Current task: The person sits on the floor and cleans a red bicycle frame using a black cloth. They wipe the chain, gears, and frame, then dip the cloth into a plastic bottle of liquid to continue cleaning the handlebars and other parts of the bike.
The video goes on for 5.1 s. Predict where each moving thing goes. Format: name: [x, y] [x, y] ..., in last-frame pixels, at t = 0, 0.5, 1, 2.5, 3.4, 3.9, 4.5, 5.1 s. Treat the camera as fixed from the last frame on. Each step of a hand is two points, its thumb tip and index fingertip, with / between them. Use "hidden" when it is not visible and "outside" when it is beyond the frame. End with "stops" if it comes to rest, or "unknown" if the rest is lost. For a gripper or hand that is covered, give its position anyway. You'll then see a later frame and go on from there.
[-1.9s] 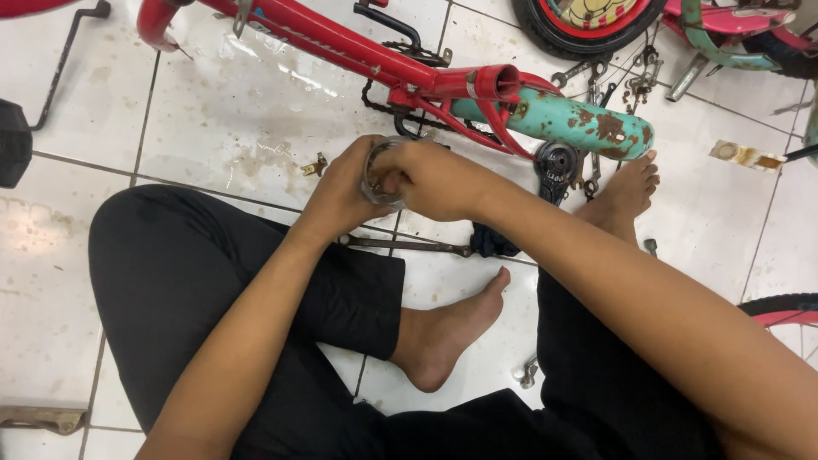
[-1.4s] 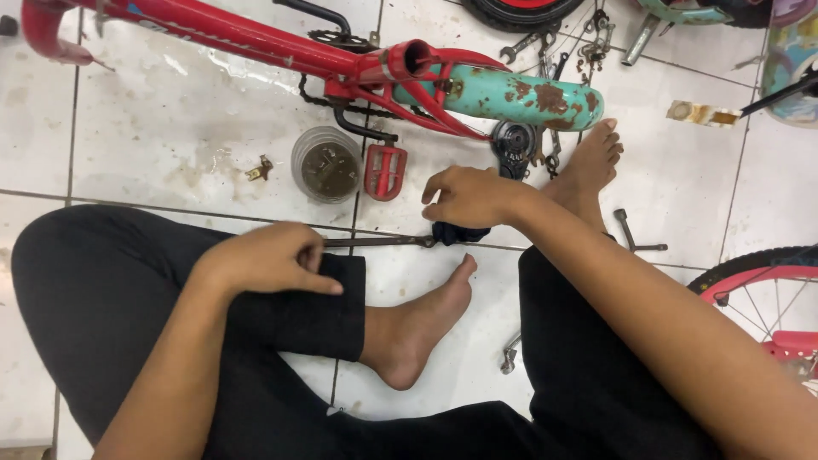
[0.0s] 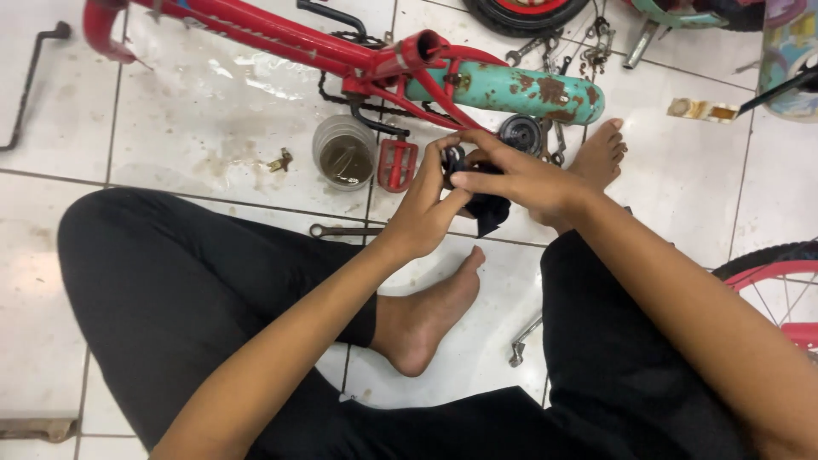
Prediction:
black cloth: [482, 194] [387, 141] hidden outside outside outside outside outside
left hand: [464, 190]/[460, 141] [316, 152]/[316, 136] outside outside outside outside outside outside
right hand: [458, 175]/[453, 139] [401, 104]/[422, 71] unknown

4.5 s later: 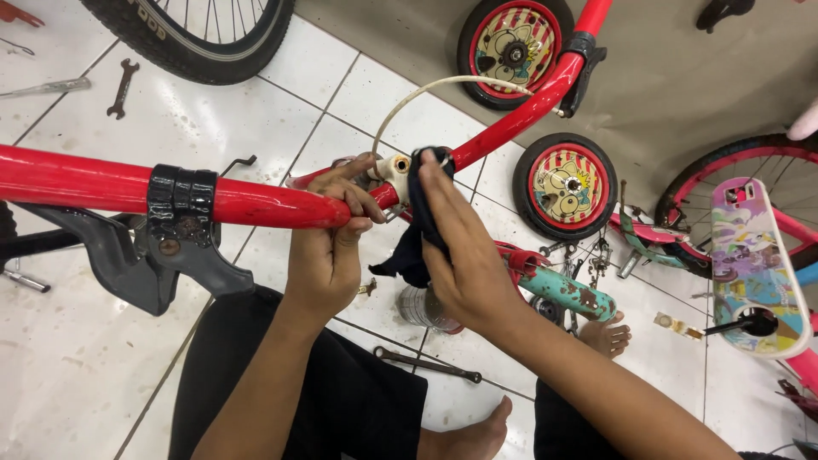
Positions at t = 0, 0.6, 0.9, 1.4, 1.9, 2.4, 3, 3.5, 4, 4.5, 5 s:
black cloth: [419, 224] [411, 192] [404, 204] [440, 188] [420, 229] [403, 196] [372, 256] [376, 251] [364, 262] [381, 247] [343, 271]
left hand: [364, 216]/[363, 214] [361, 216]/[362, 210] [361, 213]/[361, 208] [362, 216]/[360, 208] [369, 222]/[369, 215] [377, 221]/[373, 211] [370, 218]/[377, 194] [367, 213]/[362, 154] [373, 220]/[375, 168] [22, 234]/outside [119, 188]/[101, 176]
right hand: [425, 233]/[419, 166] [423, 229]/[408, 169] [414, 234]/[392, 176] [454, 215]/[434, 168] [424, 236]/[406, 174] [413, 231]/[387, 183] [384, 272]/[357, 200] [378, 276]/[350, 189] [388, 272]/[363, 192] [405, 263]/[368, 186] [370, 266]/[347, 183]

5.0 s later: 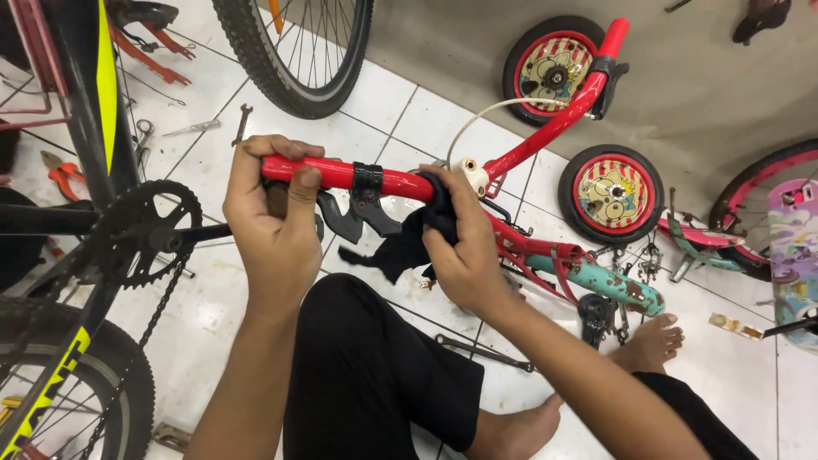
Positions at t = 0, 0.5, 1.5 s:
black cloth: [415, 234] [413, 233] [414, 203]
left hand: [316, 162]/[303, 158] [315, 158]/[304, 162] [336, 167]/[318, 165]
right hand: [434, 232]/[419, 172] [421, 232]/[419, 163] [415, 220]/[400, 160]

